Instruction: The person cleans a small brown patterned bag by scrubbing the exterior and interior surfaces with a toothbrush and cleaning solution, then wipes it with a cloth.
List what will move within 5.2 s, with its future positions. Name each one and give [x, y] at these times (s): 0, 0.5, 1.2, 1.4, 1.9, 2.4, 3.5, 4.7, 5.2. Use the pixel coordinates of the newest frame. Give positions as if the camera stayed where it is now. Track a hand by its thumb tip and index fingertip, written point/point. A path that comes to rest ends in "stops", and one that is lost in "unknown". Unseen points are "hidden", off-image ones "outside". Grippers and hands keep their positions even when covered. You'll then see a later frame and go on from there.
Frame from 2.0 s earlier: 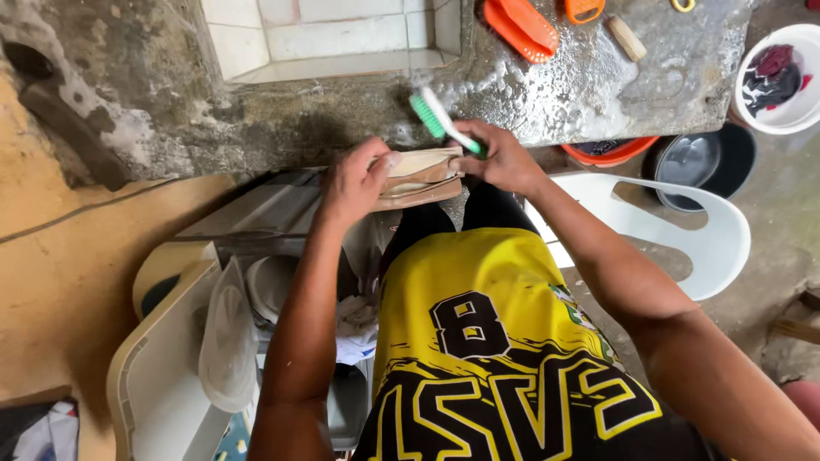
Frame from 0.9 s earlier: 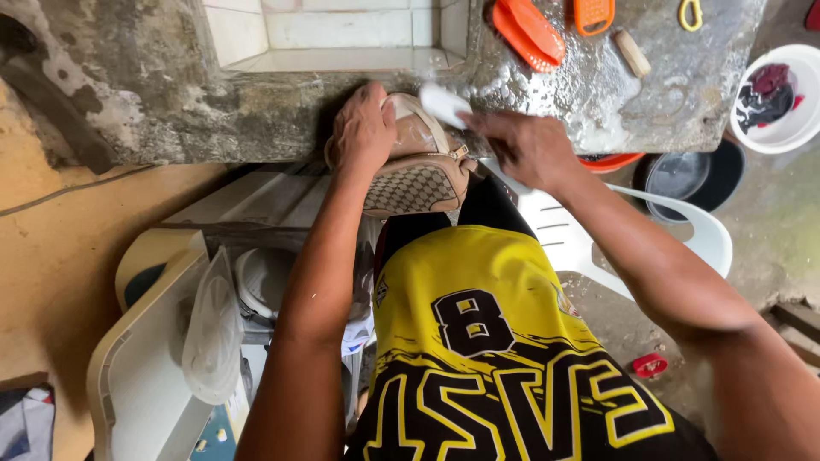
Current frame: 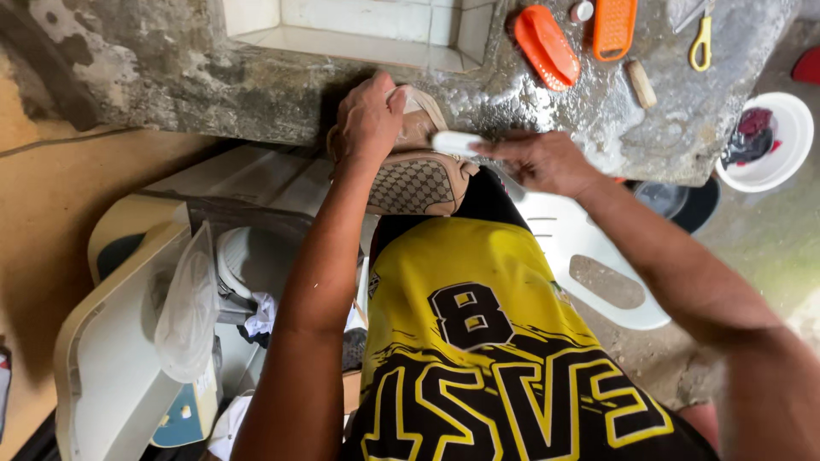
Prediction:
small brown patterned bag: [413, 164] [409, 161] [404, 160] [403, 164] [403, 159] [398, 160] [391, 155] [397, 158] [404, 159]
green and white brush: [477, 149] [483, 136] [425, 92] [424, 125] [412, 110] [441, 143] [424, 134] hidden [404, 109]
left hand: [400, 90]/[385, 91] [397, 93]/[383, 96] [387, 89]/[376, 97] [389, 93]/[371, 82] [382, 91]/[359, 65] [376, 88]/[359, 66] [364, 111]/[334, 102] [371, 115]/[342, 111] [376, 112]/[351, 106]
right hand: [508, 154]/[470, 141] [523, 164]/[477, 132] [446, 128]/[429, 95] [450, 156]/[431, 120] [444, 158]/[425, 117] [465, 167]/[441, 129] [456, 163]/[427, 125] outside [437, 135]/[408, 99]

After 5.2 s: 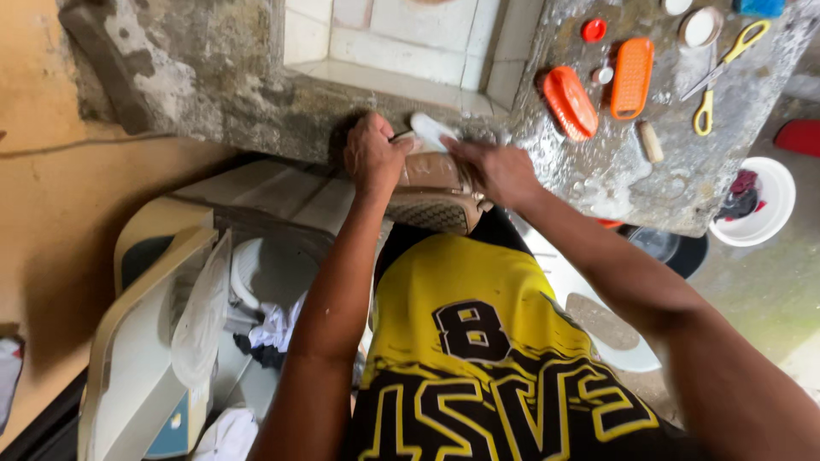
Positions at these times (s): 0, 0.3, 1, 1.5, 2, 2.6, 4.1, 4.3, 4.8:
small brown patterned bag: [430, 187] [431, 185] [425, 188] [395, 222] [395, 225] [408, 232] [436, 191] [428, 198] [433, 180]
green and white brush: [446, 141] [489, 167] [489, 78] [469, 54] stops
left hand: [410, 141]/[388, 134] [409, 141]/[388, 135] [397, 177]/[381, 172] [377, 225]/[381, 213] [378, 232]/[372, 211] [386, 203]/[381, 198] [405, 135]/[403, 129] [386, 128]/[392, 120] [394, 113]/[393, 100]
right hand: [465, 168]/[443, 133] [500, 191]/[478, 156] [489, 152]/[493, 129] [391, 287]/[402, 246] [433, 217]/[423, 211] [457, 213]/[452, 201] [476, 120]/[484, 95] [429, 159]/[436, 126] [467, 190]/[479, 182]

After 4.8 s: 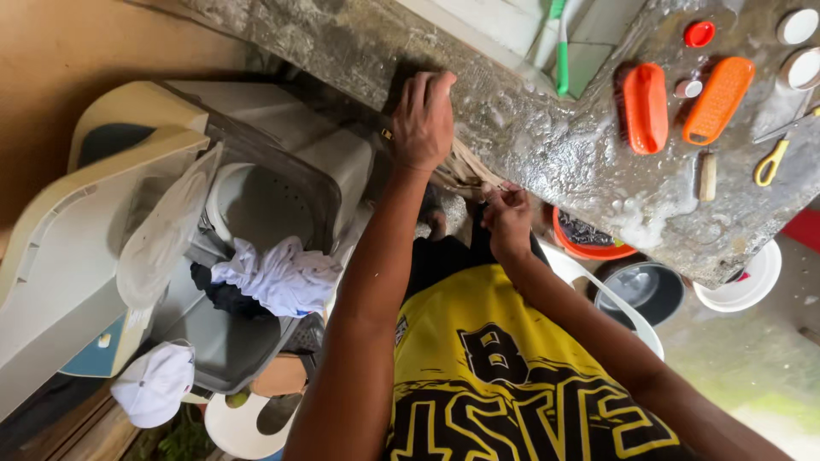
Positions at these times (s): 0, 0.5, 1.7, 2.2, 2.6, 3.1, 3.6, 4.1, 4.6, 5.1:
small brown patterned bag: [461, 169] [459, 176] [474, 160] [475, 163] [478, 156] [470, 168] [469, 167] [471, 166] [462, 174] [463, 168]
green and white brush: [561, 36] [561, 36] [597, 30] outside [557, 51] [545, 150] [533, 129] [576, 180] [573, 191] [569, 164]
left hand: [446, 85]/[451, 72] [446, 80]/[449, 67] [449, 102]/[426, 101] [477, 146]/[426, 92] [469, 146]/[440, 102] [464, 151]/[428, 93] [462, 150]/[425, 88] [461, 150]/[424, 96] [470, 155]/[423, 99] [460, 176]/[425, 102]
right hand: [489, 188]/[500, 184] [485, 201]/[488, 200] [545, 86]/[568, 69] [546, 15]/outside unknown

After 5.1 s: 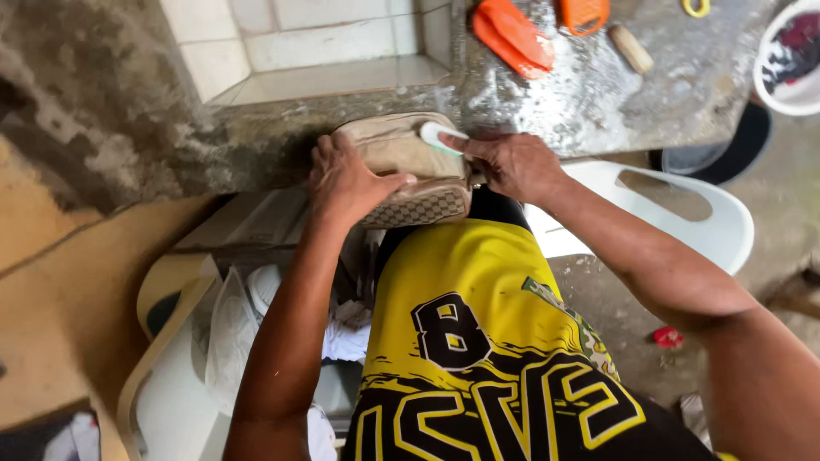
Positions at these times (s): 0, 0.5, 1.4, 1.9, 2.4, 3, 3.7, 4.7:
small brown patterned bag: [410, 170] [413, 176] [391, 194] [416, 136] [398, 132] [390, 142] [406, 115] [418, 163]
green and white brush: [456, 145] [473, 147] [444, 222] [392, 173] [458, 54] [406, 91] [365, 133] [456, 40]
left hand: [410, 180]/[344, 133] [383, 192]/[387, 216] [381, 234]/[366, 212] [389, 197]/[375, 172] [369, 158]/[359, 142] [352, 148]/[328, 118] [343, 133]/[339, 119] [366, 145]/[365, 127]
right hand: [482, 178]/[445, 138] [495, 180]/[462, 139] [465, 227]/[410, 212] [439, 206]/[396, 171] [425, 145]/[465, 28] [405, 156]/[404, 56] [409, 184]/[382, 124] [433, 156]/[460, 39]

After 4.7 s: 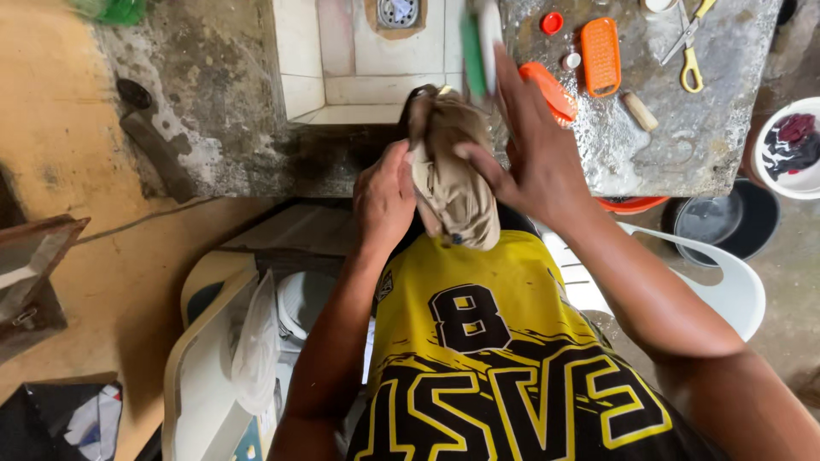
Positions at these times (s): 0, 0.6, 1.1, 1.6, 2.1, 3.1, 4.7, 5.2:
small brown patterned bag: [451, 169] [459, 182] [459, 183] [463, 187] [456, 191] [456, 180] [465, 174] [470, 181]
green and white brush: [487, 64] [445, 87] [450, 94] [579, 59] [568, 44] [596, 108] [603, 116] [603, 116]
left hand: [406, 158]/[407, 144] [414, 181]/[406, 156] [399, 163]/[402, 147] [432, 162]/[416, 157] [436, 144]/[429, 153] [433, 136]/[428, 151] [446, 146]/[440, 133] [479, 109]/[468, 83]
right hand: [465, 159]/[490, 62] [464, 133]/[447, 63] [462, 136]/[453, 73] [587, 79]/[595, 52] [581, 68]/[588, 39] [618, 123]/[615, 108] unknown

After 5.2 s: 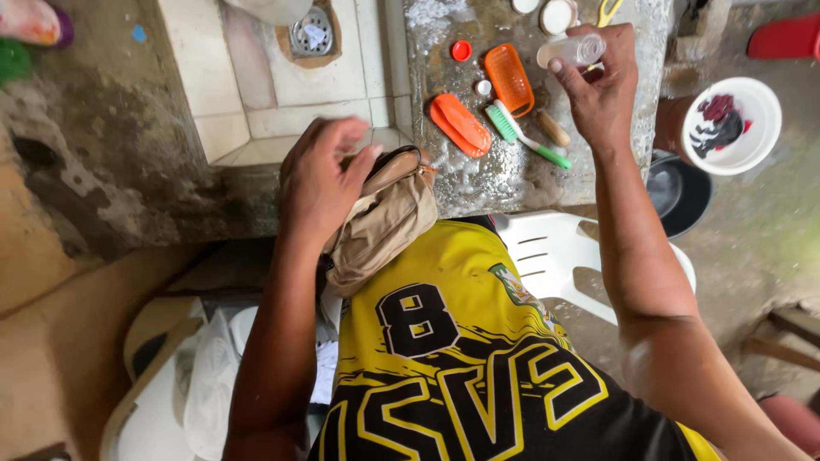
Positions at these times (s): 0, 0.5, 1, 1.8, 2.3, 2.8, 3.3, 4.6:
small clear bottle: [573, 51] [590, 126] [604, 113] [525, 71] [522, 64] [524, 64] [529, 57] hidden
small white bottle cap: [483, 88] [488, 75] [492, 61] [482, 103] [481, 97] [485, 95] [487, 87] [440, 74]
left hand: [381, 151]/[366, 128] [473, 80]/[483, 82] [488, 69]/[492, 50] [478, 116]/[488, 47] [477, 110]/[485, 36] [481, 107]/[491, 30] [481, 99]/[489, 21] [440, 81]/[447, 56]
right hand: [552, 61]/[572, 39] [564, 131]/[587, 106] [573, 117]/[593, 97] [528, 91]/[522, 44] [533, 76]/[520, 35] [532, 69]/[519, 31] [531, 61]/[528, 24] unknown

